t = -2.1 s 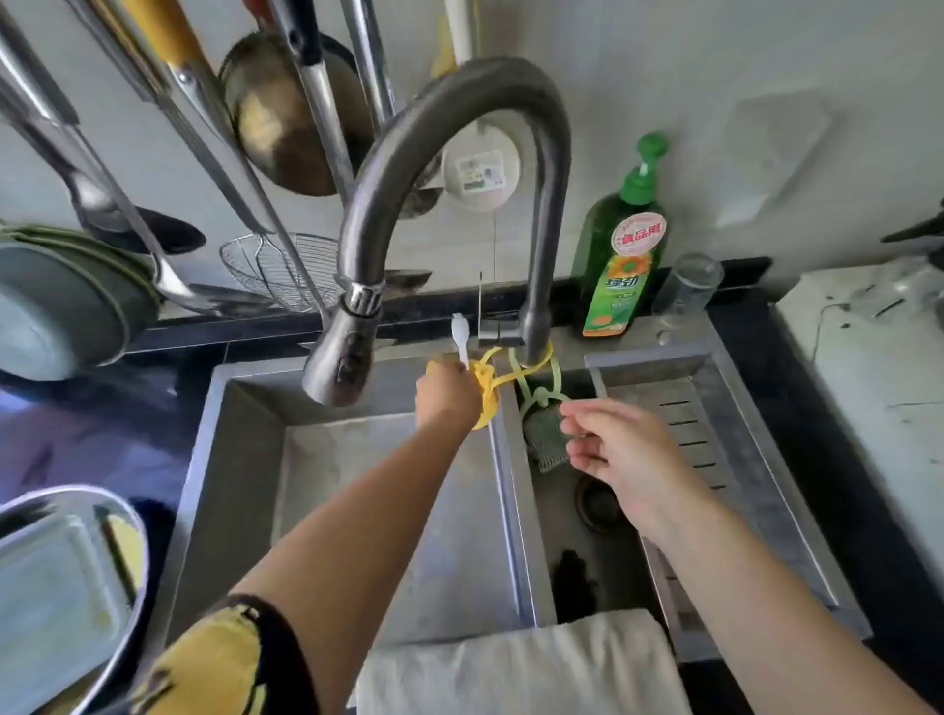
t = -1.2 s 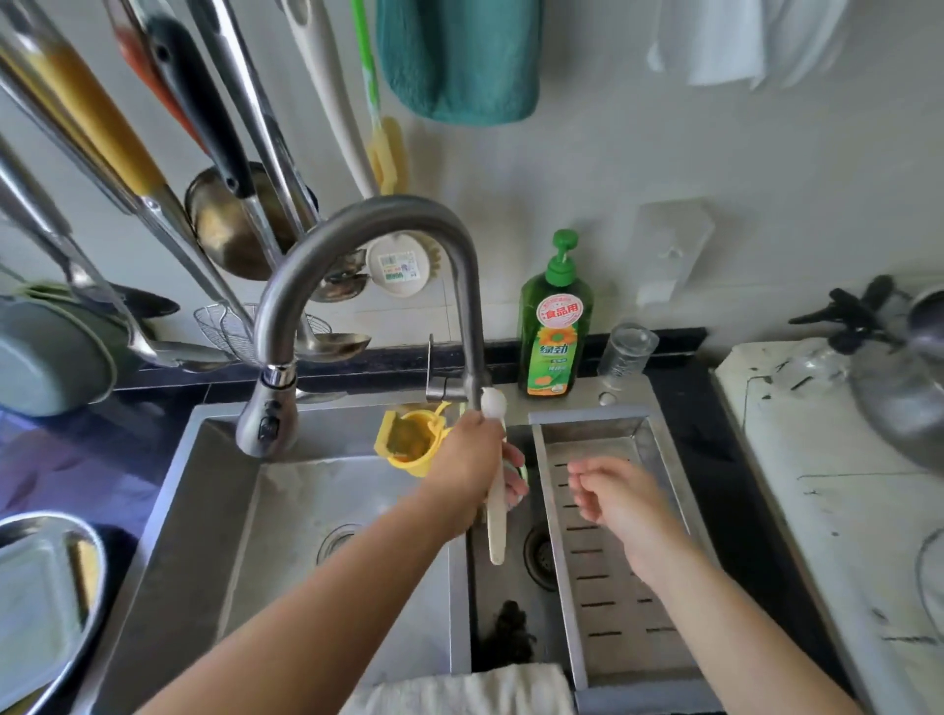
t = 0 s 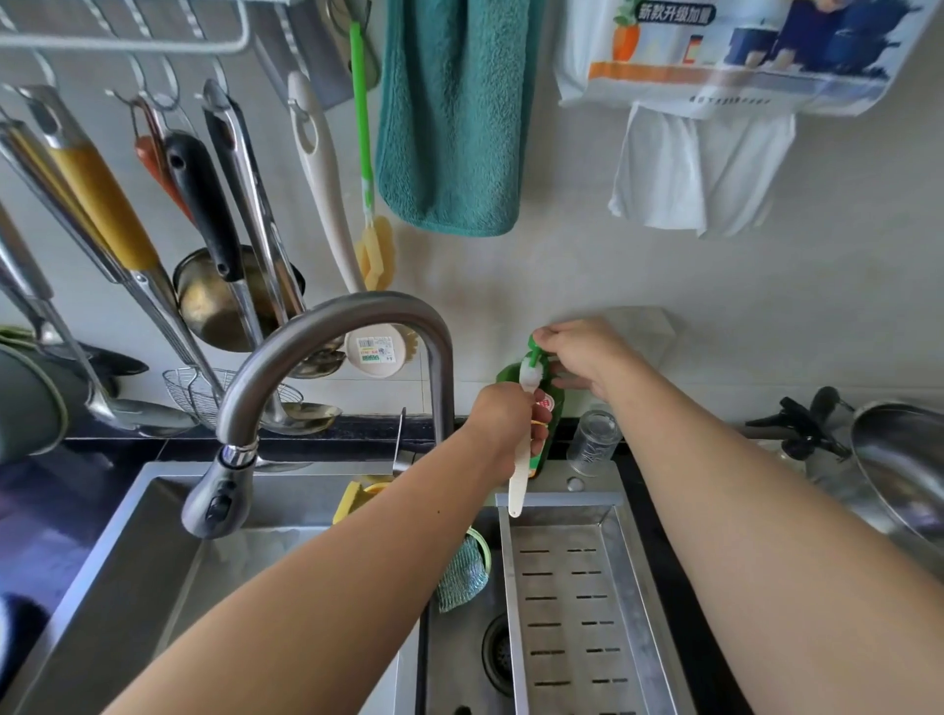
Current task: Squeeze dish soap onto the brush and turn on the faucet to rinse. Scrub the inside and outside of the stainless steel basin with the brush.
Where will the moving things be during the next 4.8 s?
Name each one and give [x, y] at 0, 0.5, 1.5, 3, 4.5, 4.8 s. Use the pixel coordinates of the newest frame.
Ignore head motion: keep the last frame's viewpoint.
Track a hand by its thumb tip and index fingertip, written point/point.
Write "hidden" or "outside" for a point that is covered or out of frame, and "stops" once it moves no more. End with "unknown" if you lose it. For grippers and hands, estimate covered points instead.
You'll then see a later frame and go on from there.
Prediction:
white cleaning brush: [524, 438] [522, 441] [200, 662] [172, 693] outside outside
left hand: [521, 407]/[545, 403] [518, 409]/[546, 409] [199, 620]/[211, 558] [161, 628]/[155, 622] outside outside
right hand: [534, 333]/[531, 335] [533, 334]/[532, 337] [394, 436]/[405, 437] [364, 605]/[350, 612] outside outside

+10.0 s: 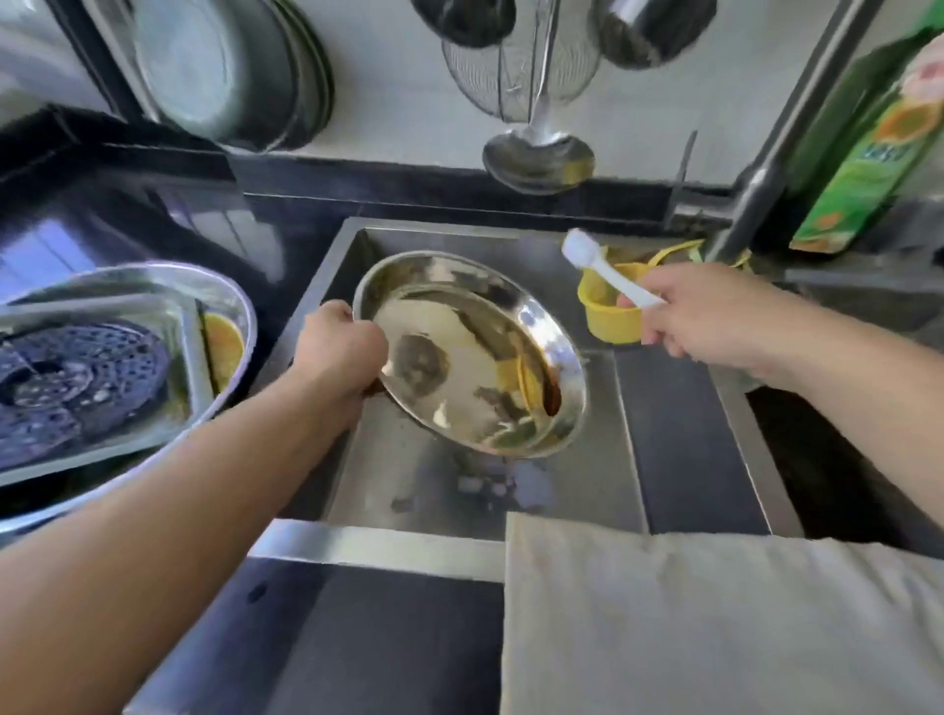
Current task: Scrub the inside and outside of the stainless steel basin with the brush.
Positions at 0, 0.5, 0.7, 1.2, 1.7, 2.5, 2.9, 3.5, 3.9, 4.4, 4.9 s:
white cleaning brush: [631, 289] [769, 395] [807, 394] [760, 392] [517, 300] [431, 415] [442, 411] [470, 419] [441, 401] [448, 427] [512, 418]
round stainless steel basin: [469, 354] [464, 351] [476, 333] [451, 353] [491, 353] [456, 320] [470, 304] [470, 307] [476, 308] [459, 282] [451, 285]
left hand: [368, 350]/[370, 338] [345, 309]/[346, 298] [368, 286]/[384, 276] [341, 299]/[351, 319] [375, 347]/[393, 321] [362, 284]/[368, 239] [362, 287]/[371, 246] [368, 286]/[374, 244] [364, 287]/[372, 249] [349, 280]/[349, 234] [348, 283]/[343, 231]
right hand: [647, 333]/[626, 331] [808, 417]/[767, 452] [831, 423]/[792, 450] [780, 427]/[752, 440] [529, 296]/[487, 261] [443, 416]/[409, 405] [458, 419]/[423, 400] [478, 419]/[442, 402] [448, 410]/[412, 381] [460, 427]/[427, 420] [512, 420]/[479, 404]

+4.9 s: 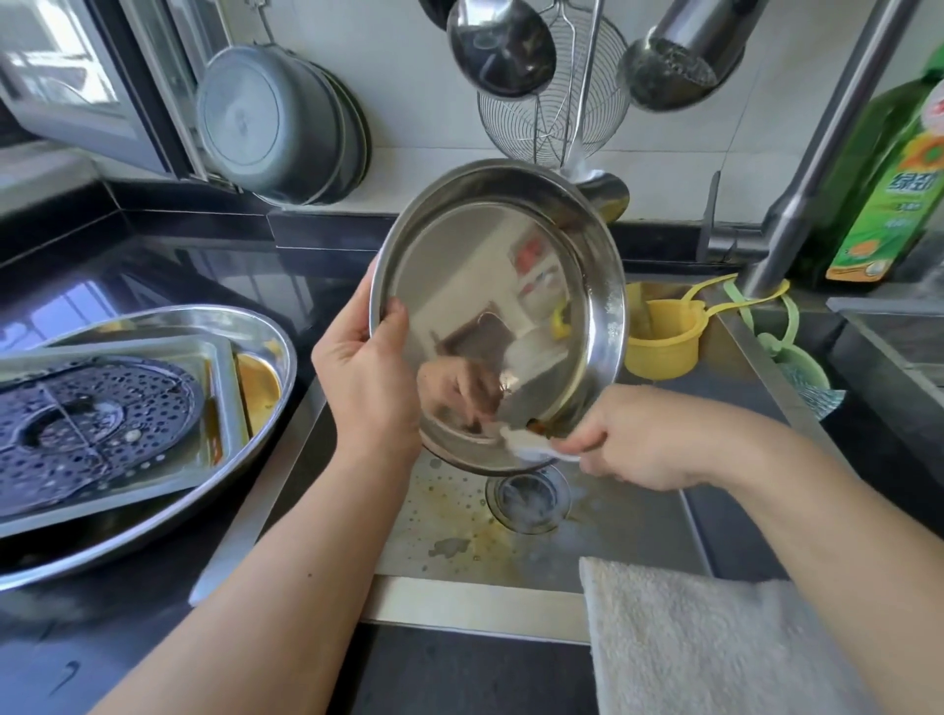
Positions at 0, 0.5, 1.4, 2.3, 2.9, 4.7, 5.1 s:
white cleaning brush: [566, 454] [556, 455] [594, 437] [596, 447] [503, 442] hidden [619, 412]
round stainless steel basin: [497, 315] [478, 323] [522, 338] [510, 326] [512, 331] hidden hidden
left hand: [396, 312]/[393, 262] [435, 349]/[445, 326] [441, 326]/[444, 292] [407, 307]/[401, 257] [412, 313]/[410, 267] unknown
right hand: [568, 456]/[529, 441] [563, 450]/[531, 440] [618, 432]/[620, 435] [603, 453]/[610, 457] [508, 446]/[514, 461] unknown

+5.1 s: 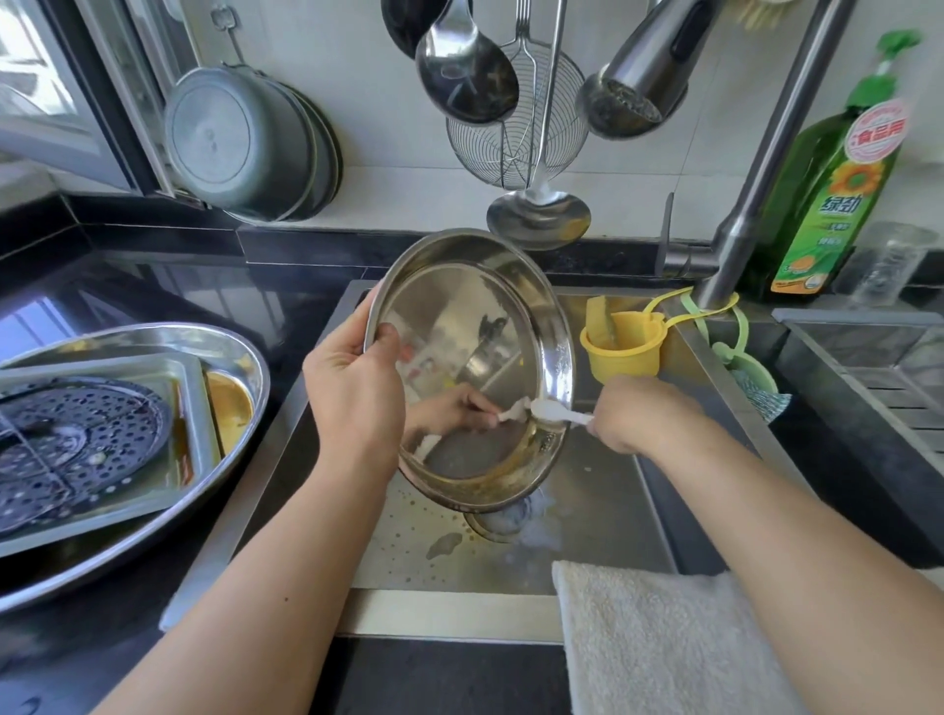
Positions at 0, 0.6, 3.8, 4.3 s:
white cleaning brush: [587, 420] [585, 440] [566, 449] [548, 486]
round stainless steel basin: hidden [475, 404] [462, 381] [467, 344]
right hand: [595, 430]/[603, 423] [608, 449]/[612, 445] [590, 464]/[589, 483] [547, 484]/[565, 520]

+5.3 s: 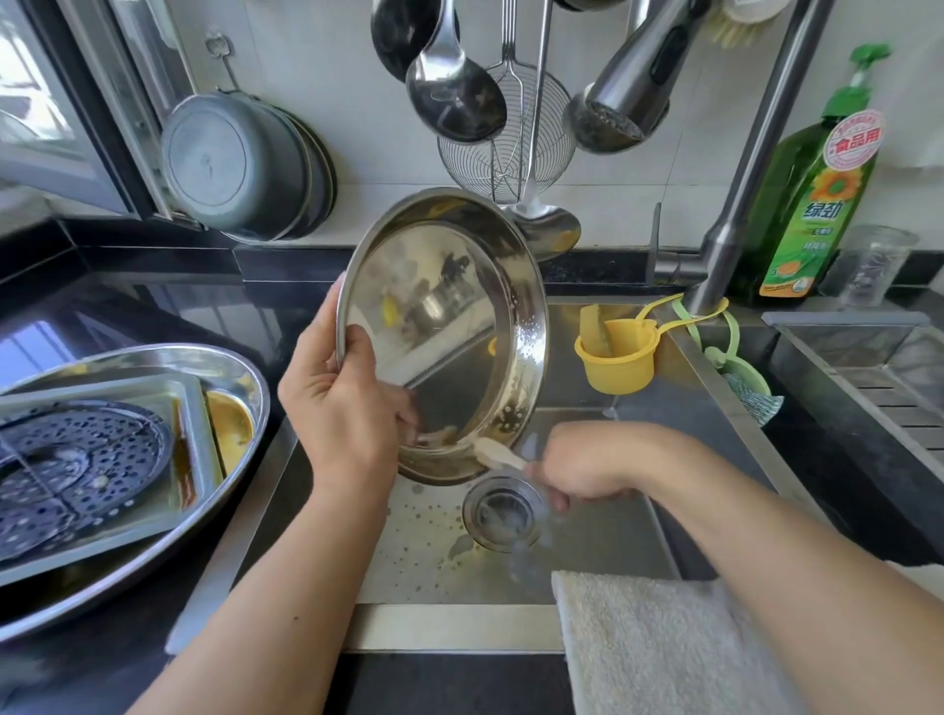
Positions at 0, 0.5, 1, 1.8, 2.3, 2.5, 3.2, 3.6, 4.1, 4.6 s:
white cleaning brush: [535, 470] [490, 482] [490, 489] [506, 475] [473, 481] [460, 463] [469, 499] [590, 459] [598, 499] [604, 419]
round stainless steel basin: [441, 335] [451, 338] [465, 356] [463, 348] [472, 334] [490, 330] [423, 317] [432, 333] [440, 371] [470, 423]
left hand: [353, 337]/[342, 281] [367, 336]/[367, 279] [380, 343]/[377, 287] [358, 346]/[354, 297] [369, 344]/[364, 290] [379, 344]/[377, 296] [329, 345]/[312, 289] [336, 349]/[322, 287] [358, 359]/[355, 298] [386, 368]/[410, 315]
right hand: [532, 479]/[556, 518] [503, 481]/[533, 520] [490, 491]/[524, 532] [498, 467]/[545, 494] [466, 469]/[505, 515] [439, 439]/[464, 492] [438, 472]/[468, 514] [618, 484]/[596, 465] [589, 500]/[602, 520] [625, 447]/[618, 430]

